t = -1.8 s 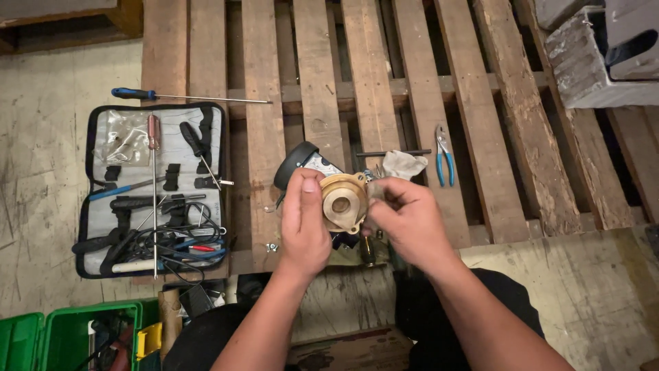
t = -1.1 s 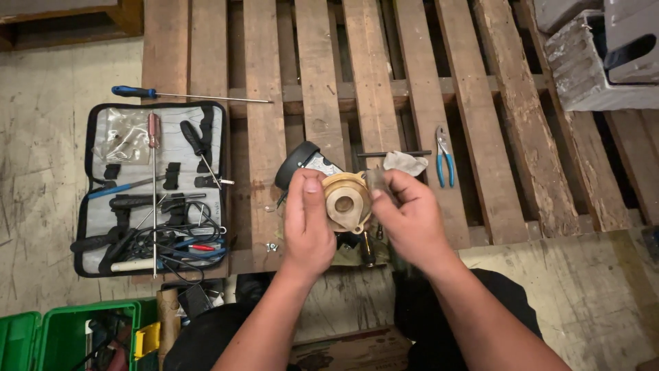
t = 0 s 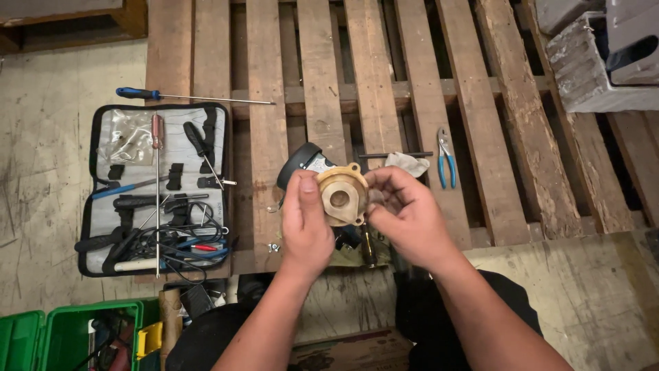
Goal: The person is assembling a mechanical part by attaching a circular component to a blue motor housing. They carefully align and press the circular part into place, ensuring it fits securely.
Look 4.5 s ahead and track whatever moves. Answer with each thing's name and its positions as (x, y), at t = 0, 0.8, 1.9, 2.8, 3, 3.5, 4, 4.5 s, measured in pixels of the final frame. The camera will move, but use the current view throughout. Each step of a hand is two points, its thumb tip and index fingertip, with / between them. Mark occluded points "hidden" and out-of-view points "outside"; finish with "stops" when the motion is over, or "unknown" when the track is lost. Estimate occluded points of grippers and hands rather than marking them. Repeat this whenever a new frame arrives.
round brass pump cover: (341, 197) (339, 186) (346, 197) (271, 186) (272, 190) (300, 206) (323, 187) (349, 207)
thin black rubber O-ring: hidden hidden hidden hidden hidden (360, 207) (398, 163) (353, 209)
small gray piece of sandpaper: (374, 200) (379, 192) (384, 169) hidden hidden hidden hidden hidden
left hand: (302, 180)/(328, 190) (301, 178)/(323, 182) (330, 179)/(347, 197) (241, 171)/(258, 167) (238, 178)/(258, 175) (281, 173)/(303, 197) (307, 174)/(322, 168) (308, 188)/(360, 202)
right hand: (368, 207)/(363, 179) (369, 195)/(374, 179) (381, 174)/(377, 196) (349, 264)/(352, 260) (346, 254)/(354, 243) (363, 204)/(354, 181) (425, 153)/(417, 149) (365, 194)/(361, 195)

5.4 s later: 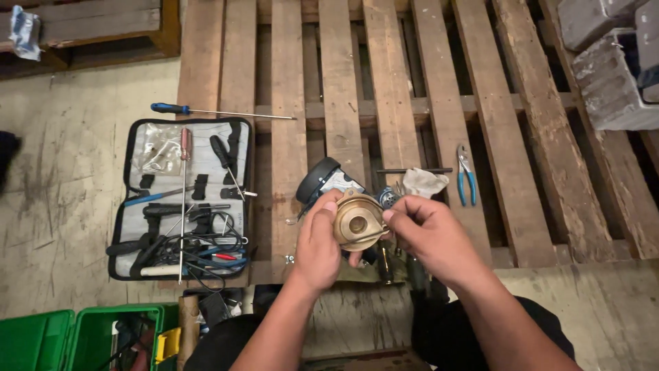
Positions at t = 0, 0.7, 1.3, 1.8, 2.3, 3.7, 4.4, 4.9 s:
round brass pump cover: (358, 222) (359, 215) (359, 207) (370, 220) (363, 224) (354, 215) (358, 212) (348, 205)
thin black rubber O-ring: (360, 218) (360, 214) (363, 206) (372, 216) (365, 221) (354, 212) (358, 212) (348, 205)
left hand: (335, 207)/(359, 214) (331, 199)/(349, 204) (326, 200)/(353, 205) (346, 204)/(371, 220) (337, 206)/(359, 215) (320, 207)/(338, 207) (347, 239)/(344, 207) (341, 228)/(336, 200)
right hand: (387, 214)/(387, 229) (383, 232)/(393, 227) (417, 202)/(405, 195) (391, 204)/(393, 195) (392, 213)/(392, 210) (367, 238)/(372, 198) (362, 240)/(375, 194) (357, 232)/(355, 226)

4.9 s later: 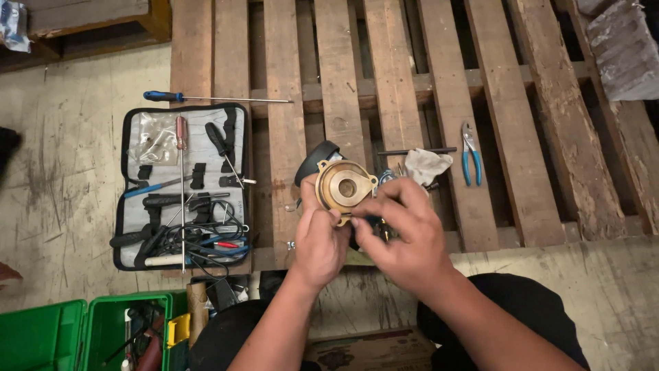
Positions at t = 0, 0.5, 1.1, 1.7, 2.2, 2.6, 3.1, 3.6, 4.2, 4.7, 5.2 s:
round brass pump cover: (346, 190) (344, 188) (351, 181) (367, 176) (379, 189) (375, 200) (384, 202) (466, 202) (422, 187) (427, 189) (407, 178)
blue pump motor housing: (326, 165) (326, 165) (326, 165) (326, 165) (326, 165) (326, 165) (326, 165) (326, 165) (358, 205) (365, 213) (373, 224)
thin black rubber O-ring: (346, 190) (344, 188) (351, 181) (367, 175) (379, 188) (375, 199) (384, 202) hidden hidden hidden hidden
left hand: (340, 214)/(333, 185) (335, 212)/(329, 179) (329, 196)/(333, 166) (340, 195)/(341, 157) (351, 208)/(353, 171) (338, 197)/(354, 176) (345, 200)/(361, 188) (372, 237)/(362, 216) (393, 259)/(354, 224) (351, 225)/(327, 188) (345, 188)/(341, 202)
right hand: (356, 217)/(353, 212) (362, 215)/(356, 213) (364, 209)/(361, 204) (389, 204)/(412, 184) (418, 189)/(426, 162) (418, 192)/(412, 170) (374, 249)/(402, 161) (504, 187)/(463, 188) (406, 211)/(387, 182) (393, 192)/(388, 168) (379, 178)/(388, 186)

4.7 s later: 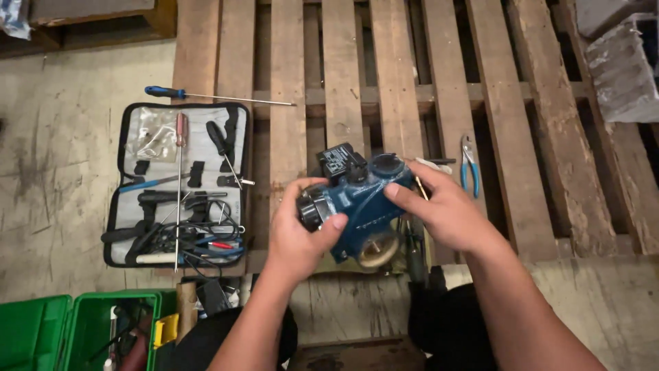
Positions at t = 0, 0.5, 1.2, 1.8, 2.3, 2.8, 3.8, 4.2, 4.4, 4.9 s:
round brass pump cover: (420, 187) (401, 176) (380, 165) (373, 186) (367, 206) hidden hidden (371, 206) (363, 209) (366, 215)
blue pump motor housing: (360, 206) (367, 218) (346, 195) (347, 183) stops
left hand: (346, 219)/(322, 183) (340, 184)/(335, 198) (333, 160)/(307, 160) (336, 177)/(292, 158) (339, 188)/(294, 164) (340, 189)/(291, 166) (335, 189)/(289, 169) stops
right hand: (387, 188)/(382, 166) (373, 176)/(382, 184) (347, 159)/(361, 167) (357, 181)/(375, 163) (354, 218)/(362, 181) (361, 229)/(357, 214) (352, 217)/(353, 209) (352, 217)/(361, 194) (351, 223)/(357, 195) (374, 198)/(367, 187)

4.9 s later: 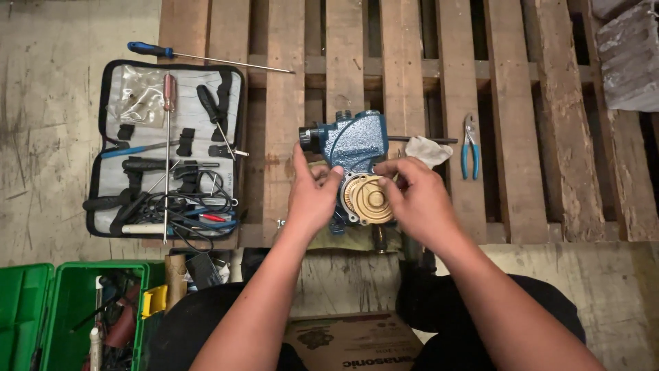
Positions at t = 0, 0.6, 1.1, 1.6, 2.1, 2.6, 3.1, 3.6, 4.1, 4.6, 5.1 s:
left hand: (339, 170)/(297, 148) (338, 180)/(295, 148) (349, 189)/(299, 150) (343, 187)/(294, 149) (343, 187)/(297, 148) (341, 188)/(298, 146) (344, 189)/(298, 147) (340, 189)/(299, 149) (341, 181)/(300, 146) stops
right hand: (383, 182)/(376, 170) (371, 175)/(366, 169) (371, 177)/(367, 171) (394, 188)/(391, 176) (397, 189)/(389, 182) (394, 189)/(387, 180) (398, 185)/(391, 176) (373, 200)/(372, 185) stops

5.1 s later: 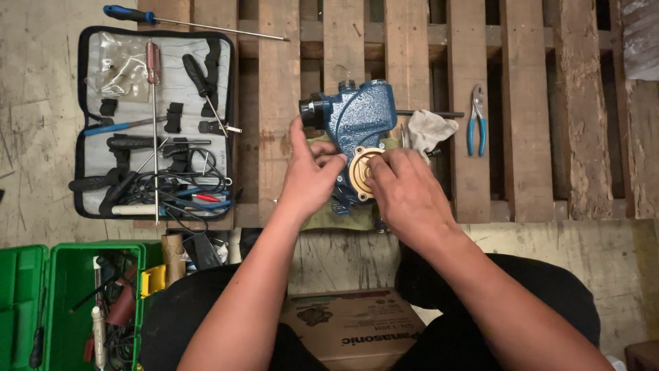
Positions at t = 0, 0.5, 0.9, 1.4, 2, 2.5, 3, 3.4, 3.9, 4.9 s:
left hand: (341, 159)/(296, 120) (341, 160)/(295, 122) (341, 160)/(295, 122) (341, 159)/(296, 120) (342, 159)/(296, 120) (342, 158)/(299, 121) (351, 167)/(299, 122) (356, 173)/(302, 121) (346, 173)/(296, 123) (341, 176)/(291, 126)
right hand: (369, 180)/(371, 162) (369, 180)/(373, 161) (370, 181)/(373, 161) (369, 179)/(375, 161) (370, 178)/(374, 162) (372, 179)/(373, 162) (369, 182)/(371, 164) (389, 186)/(388, 157) (372, 187)/(372, 169) (393, 187)/(389, 169)

